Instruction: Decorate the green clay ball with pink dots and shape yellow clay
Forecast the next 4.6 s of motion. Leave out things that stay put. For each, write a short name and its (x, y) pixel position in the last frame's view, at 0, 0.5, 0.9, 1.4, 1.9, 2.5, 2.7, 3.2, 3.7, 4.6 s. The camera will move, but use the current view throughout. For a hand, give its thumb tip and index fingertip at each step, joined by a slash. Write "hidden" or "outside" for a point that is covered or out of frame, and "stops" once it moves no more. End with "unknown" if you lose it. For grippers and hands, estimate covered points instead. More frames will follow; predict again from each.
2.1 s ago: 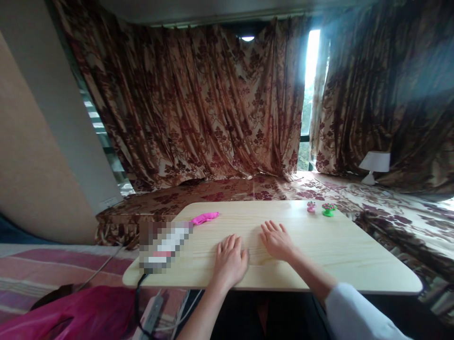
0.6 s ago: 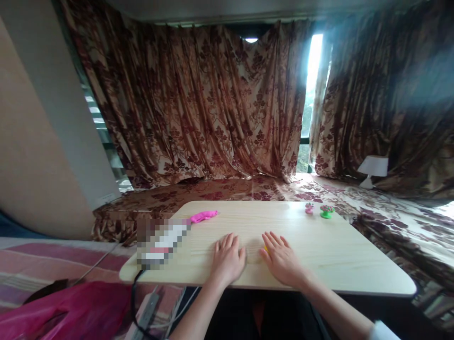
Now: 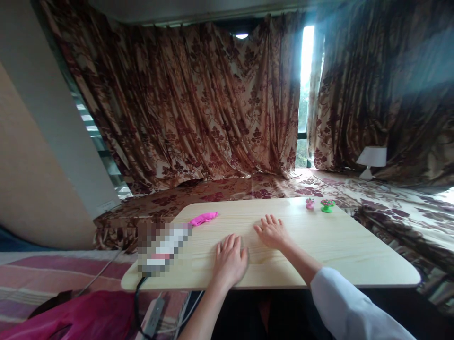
yellow clay roll: (273, 252) (273, 254) (274, 256) (272, 252) (271, 248) (277, 260) (278, 260) (279, 261) (277, 257) (274, 250)
right hand: (257, 227)/(262, 220) (259, 236)/(263, 226) (266, 265)/(268, 243) (257, 225)/(262, 218) (265, 253)/(266, 236) (270, 277)/(269, 250) (259, 238)/(264, 226) (270, 282)/(269, 253) (257, 232)/(262, 223) (264, 255)/(268, 237)

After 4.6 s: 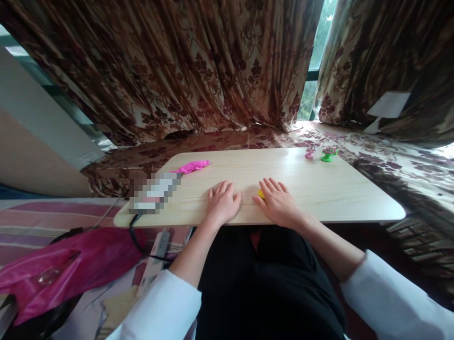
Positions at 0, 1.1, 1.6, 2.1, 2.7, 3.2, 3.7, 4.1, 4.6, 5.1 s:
yellow clay roll: (267, 194) (266, 194) (274, 202) hidden hidden (273, 199) (273, 199) (273, 199) (262, 187) (265, 186)
right hand: (255, 199)/(261, 183) (254, 202)/(259, 185) (263, 225)/(266, 200) (248, 175)/(252, 171) (249, 183)/(257, 176) (262, 216)/(264, 195) (247, 174)/(253, 170) (263, 222)/(265, 197) (250, 186)/(255, 175) (251, 186)/(256, 177)

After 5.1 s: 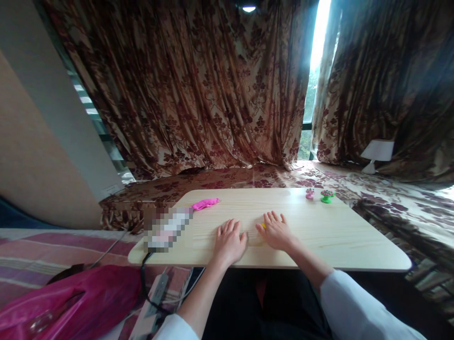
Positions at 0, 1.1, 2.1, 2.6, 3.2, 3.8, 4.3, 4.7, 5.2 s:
yellow clay roll: (272, 227) (268, 231) (267, 240) (267, 231) (266, 228) (267, 234) (266, 244) (263, 240) (264, 242)
left hand: (245, 234)/(243, 224) (261, 233)/(262, 217) (254, 261)/(265, 235) (260, 241)/(263, 221) (266, 233)/(263, 218) (264, 247)/(264, 226) (251, 265)/(264, 242) (242, 236)/(248, 226) (233, 236)/(234, 227)
right hand: (258, 227)/(263, 217) (279, 238)/(271, 223) (284, 264)/(272, 240) (274, 240)/(268, 223) (271, 233)/(269, 220) (275, 247)/(269, 229) (289, 271)/(272, 249) (254, 219)/(252, 211) (249, 230)/(252, 222)

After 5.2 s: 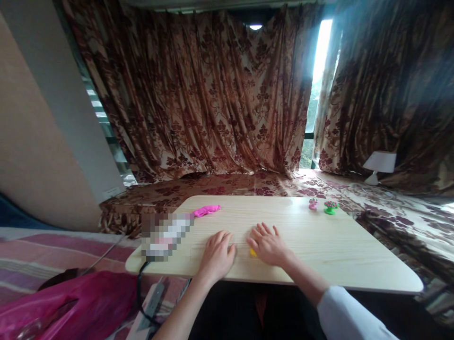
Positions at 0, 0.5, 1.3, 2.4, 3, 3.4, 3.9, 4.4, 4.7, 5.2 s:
yellow clay roll: (265, 253) (271, 270) (270, 263) (263, 242) (265, 248) (269, 267) (264, 244) (267, 256) (265, 241) (266, 250)
right hand: (251, 240)/(253, 231) (246, 276)/(247, 249) (245, 264)/(246, 243) (247, 222)/(251, 219) (246, 232)/(250, 224) (243, 273)/(244, 249) (250, 221)/(249, 220) (255, 260)/(255, 241) (255, 225)/(258, 220) (253, 245)/(258, 231)

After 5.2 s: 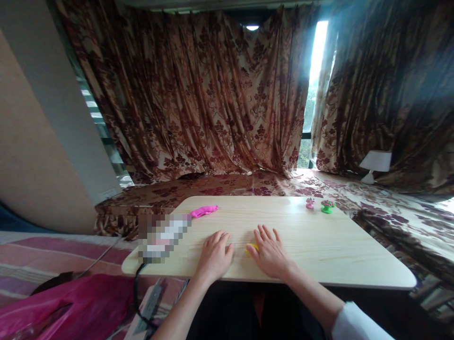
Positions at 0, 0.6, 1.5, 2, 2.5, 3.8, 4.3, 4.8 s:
yellow clay roll: (264, 249) (266, 264) (265, 249) (265, 261) (262, 235) (265, 251) (264, 253) (261, 236)
right hand: (251, 245)/(255, 231) (249, 286)/(249, 253) (248, 247)/(252, 232) (248, 278)/(247, 251) (251, 222)/(255, 215) (247, 255)/(250, 236) (247, 262)/(248, 241) (248, 224)/(254, 217)

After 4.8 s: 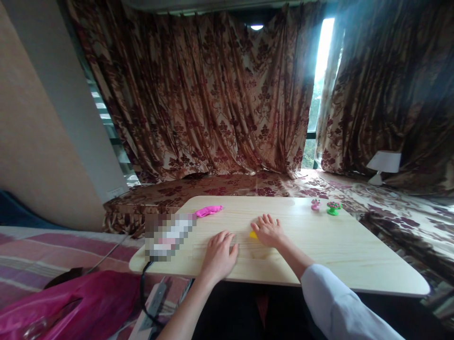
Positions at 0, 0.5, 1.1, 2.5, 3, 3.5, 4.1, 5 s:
yellow clay roll: (265, 236) (270, 261) (270, 261) (269, 231) (267, 235) (268, 239) (270, 240) (268, 236)
left hand: (236, 244)/(238, 236) (236, 244)/(237, 236) (236, 244)/(237, 236) (259, 238)/(260, 225) (254, 240)/(259, 232) (265, 215)/(263, 208) (274, 225)/(266, 215) (273, 218)/(263, 212)
right hand: (252, 224)/(258, 217) (254, 279)/(253, 252) (255, 282)/(252, 253) (276, 228)/(272, 220) (284, 234)/(279, 231) (285, 242)/(279, 239) (302, 227)/(296, 223) (300, 227)/(294, 224)

